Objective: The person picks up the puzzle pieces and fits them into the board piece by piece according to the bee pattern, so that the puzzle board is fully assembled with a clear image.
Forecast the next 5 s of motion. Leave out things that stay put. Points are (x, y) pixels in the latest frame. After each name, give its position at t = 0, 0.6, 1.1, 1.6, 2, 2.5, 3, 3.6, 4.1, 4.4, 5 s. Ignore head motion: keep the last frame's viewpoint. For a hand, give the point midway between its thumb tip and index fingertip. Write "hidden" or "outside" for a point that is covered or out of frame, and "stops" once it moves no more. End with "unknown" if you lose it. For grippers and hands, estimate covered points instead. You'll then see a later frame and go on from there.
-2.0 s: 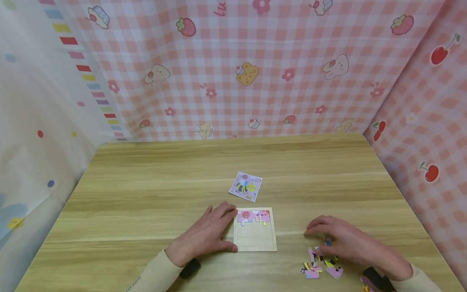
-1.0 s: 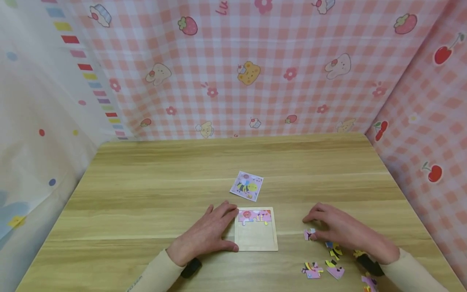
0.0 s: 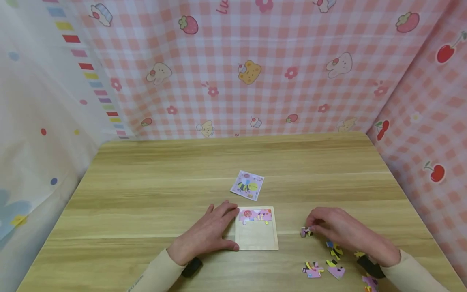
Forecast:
pink puzzle piece with bee tail: (306, 232) (293, 225) (282, 220) (267, 219) (260, 218) (250, 219) (246, 223) stops
right hand: (304, 225) (291, 218) (281, 214) (267, 212) (260, 211) (250, 211) (245, 213) (244, 216) (243, 218) (246, 220) (250, 228)

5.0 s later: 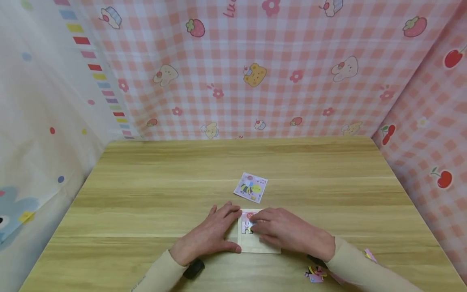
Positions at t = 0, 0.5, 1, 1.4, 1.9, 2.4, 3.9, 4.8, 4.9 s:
right hand: (253, 230) (254, 231) (253, 232) (254, 231) (257, 219) (276, 212) (326, 233) (331, 248) (331, 247)

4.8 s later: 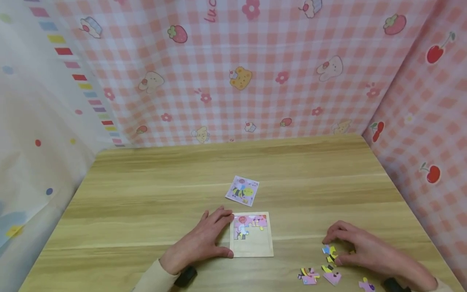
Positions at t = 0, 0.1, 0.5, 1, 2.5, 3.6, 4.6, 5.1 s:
blue, yellow and black striped puzzle piece: (330, 253) (330, 253) (331, 249) (326, 246) (291, 227) (267, 228) (250, 229) (250, 229)
right hand: (322, 248) (322, 248) (323, 243) (318, 234) (288, 216) (265, 216) (248, 216) (249, 215)

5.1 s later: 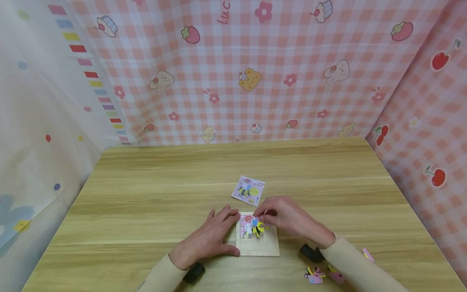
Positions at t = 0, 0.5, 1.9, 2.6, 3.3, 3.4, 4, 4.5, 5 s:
right hand: (256, 215) (255, 218) (261, 217) (262, 235) (262, 239) (262, 239) (261, 238) (271, 222) (287, 223)

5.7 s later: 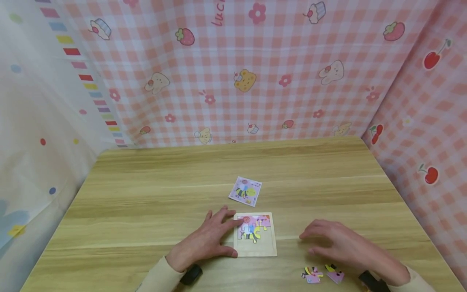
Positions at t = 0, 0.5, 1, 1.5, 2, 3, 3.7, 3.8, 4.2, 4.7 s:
yellow and pink bee face puzzle piece: (360, 256) (360, 256) (360, 256) (360, 256) (359, 254) (350, 241) (328, 228) (324, 226) (313, 223) (302, 221)
right hand: (299, 241) (326, 235) (347, 239) (355, 244) (353, 245) (347, 233) (328, 221) (324, 220) (314, 216) (304, 215)

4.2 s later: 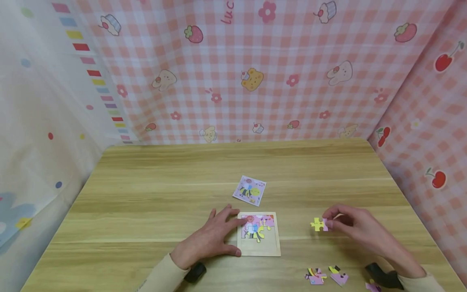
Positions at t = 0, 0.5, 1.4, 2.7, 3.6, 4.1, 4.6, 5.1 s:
yellow and pink bee face puzzle piece: (320, 225) (309, 222) (290, 224) (274, 228) (271, 228) (268, 231) stops
right hand: (319, 218) (310, 216) (291, 217) (276, 220) (273, 219) (271, 221) stops

